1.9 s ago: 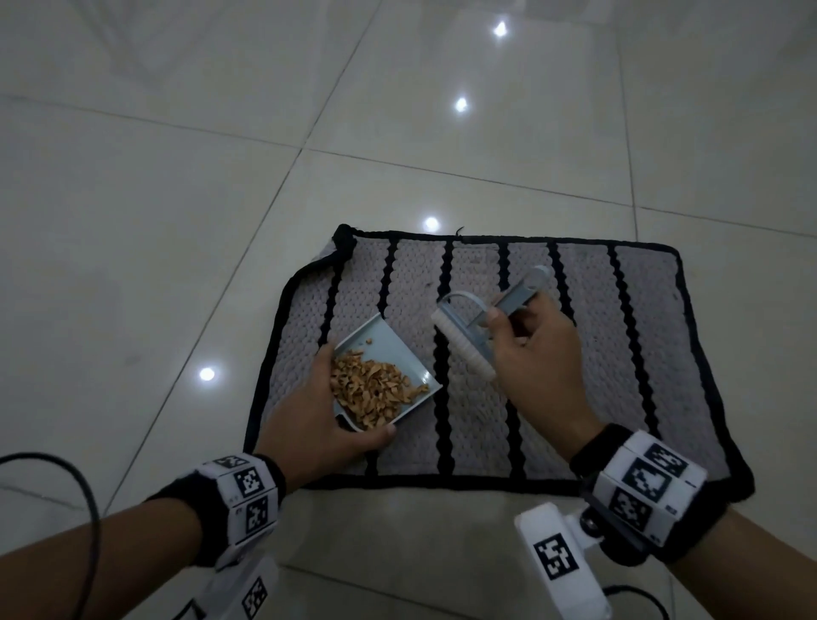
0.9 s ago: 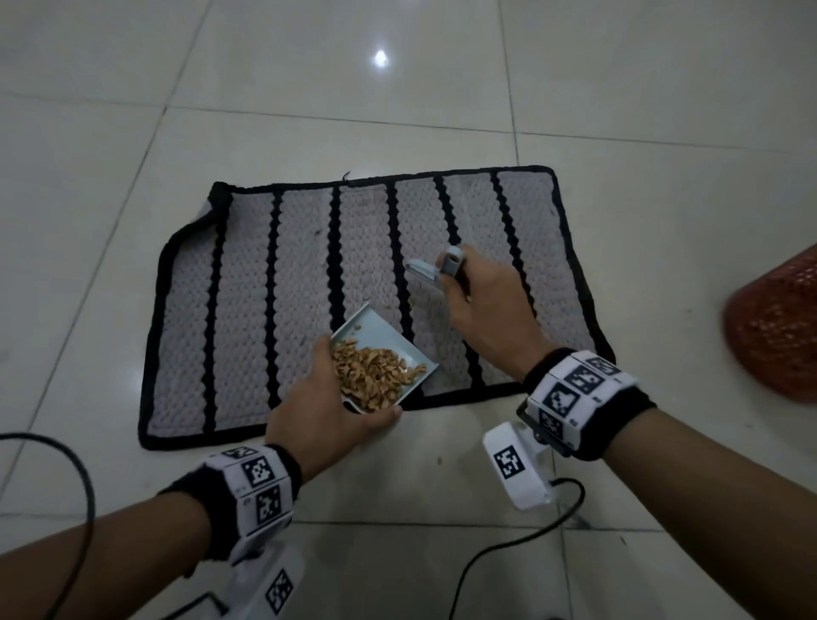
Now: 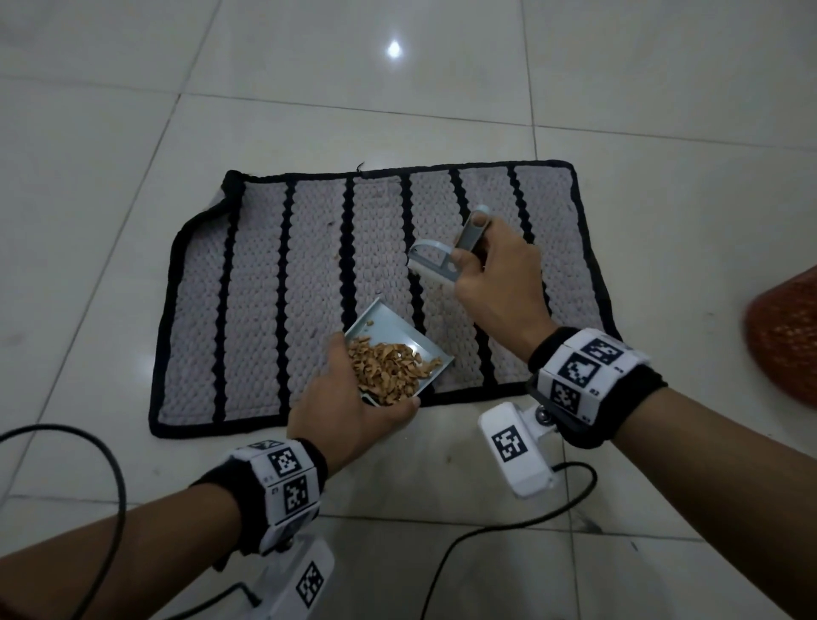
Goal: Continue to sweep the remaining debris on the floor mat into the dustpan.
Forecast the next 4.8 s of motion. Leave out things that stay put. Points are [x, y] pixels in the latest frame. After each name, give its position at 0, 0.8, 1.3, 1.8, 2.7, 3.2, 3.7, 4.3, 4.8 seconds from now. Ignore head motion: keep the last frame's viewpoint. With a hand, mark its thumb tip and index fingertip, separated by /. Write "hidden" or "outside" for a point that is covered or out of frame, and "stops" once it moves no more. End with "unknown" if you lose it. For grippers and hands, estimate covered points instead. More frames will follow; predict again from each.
small light blue dustpan: [393, 353] [393, 353] [393, 356] [374, 380] [241, 461] [298, 478] [394, 474] stops
small light blue hand brush: [447, 256] [425, 299] [426, 313] [437, 282] [324, 352] [476, 362] [503, 505] [495, 519] [470, 524]
left hand: [420, 401]/[348, 333] [418, 402]/[348, 332] [418, 403]/[345, 333] [399, 435]/[327, 347] [270, 522]/[194, 429] [309, 562]/[253, 422] [387, 550]/[369, 402] [388, 548]/[372, 404] [393, 547]/[373, 402]
right hand: [460, 254]/[464, 256] [430, 291]/[438, 293] [433, 301]/[439, 307] [447, 275]/[445, 284] [358, 351]/[332, 344] [487, 351]/[480, 350] [505, 496]/[520, 515] [498, 505]/[504, 521] [477, 511]/[483, 520]

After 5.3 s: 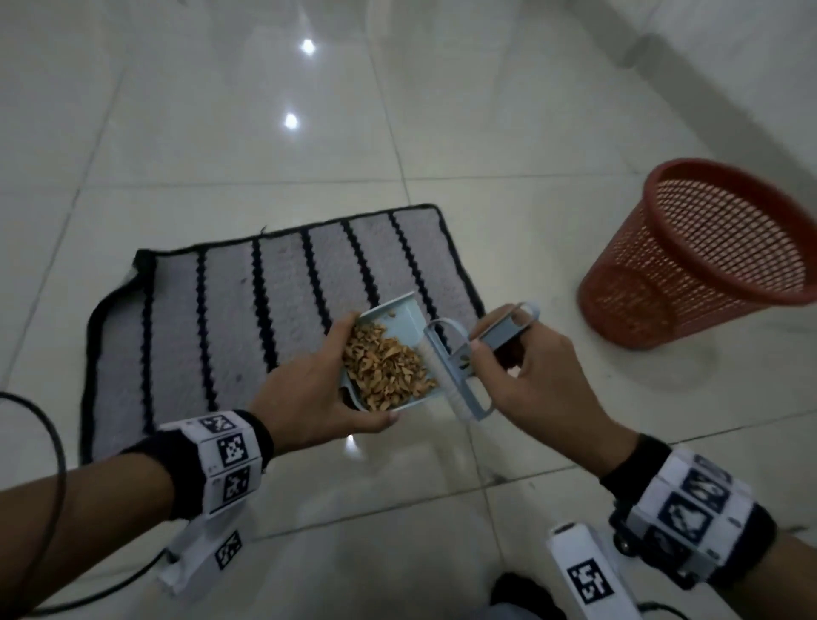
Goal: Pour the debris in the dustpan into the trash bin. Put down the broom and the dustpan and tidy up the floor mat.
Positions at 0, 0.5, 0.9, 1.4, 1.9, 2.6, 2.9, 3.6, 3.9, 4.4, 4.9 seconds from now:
small light blue dustpan: [391, 355] [694, 100] [800, 146] [783, 189] [801, 190] outside outside outside outside [770, 420] [780, 421]
small light blue hand brush: [468, 359] [794, 110] outside outside outside outside outside outside outside [777, 419] [786, 418]
left hand: [403, 420]/[366, 309] [662, 184]/[634, 72] [722, 205]/[770, 100] [714, 205]/[797, 142] [725, 220]/[804, 132] [743, 225]/outside [802, 232]/outside outside [780, 425]/outside [707, 430]/[739, 414] [646, 396]/[639, 381]
right hand: [475, 341]/[475, 346] [815, 76]/[801, 90] outside outside outside outside outside outside [796, 439]/[816, 416] [723, 445]/[717, 445] [659, 383]/[639, 380]

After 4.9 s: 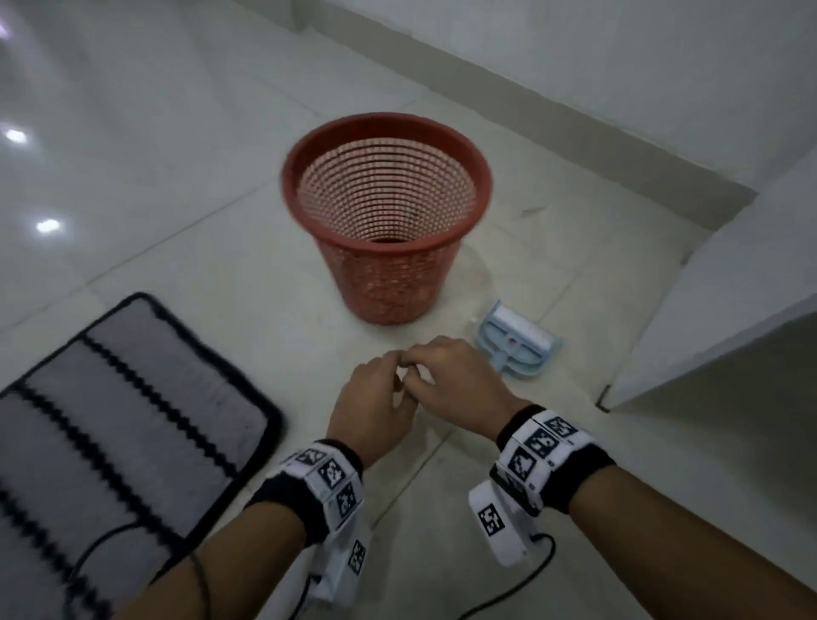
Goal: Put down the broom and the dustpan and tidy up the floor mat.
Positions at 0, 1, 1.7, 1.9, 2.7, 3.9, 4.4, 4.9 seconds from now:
gray floor mat with black stripes: [115, 454] outside outside outside outside outside outside outside
left hand: [411, 389]/[408, 368] [11, 563]/outside [1, 533]/outside outside outside outside outside outside
right hand: [408, 373]/[398, 375] [75, 554]/[73, 482] outside outside outside outside outside outside

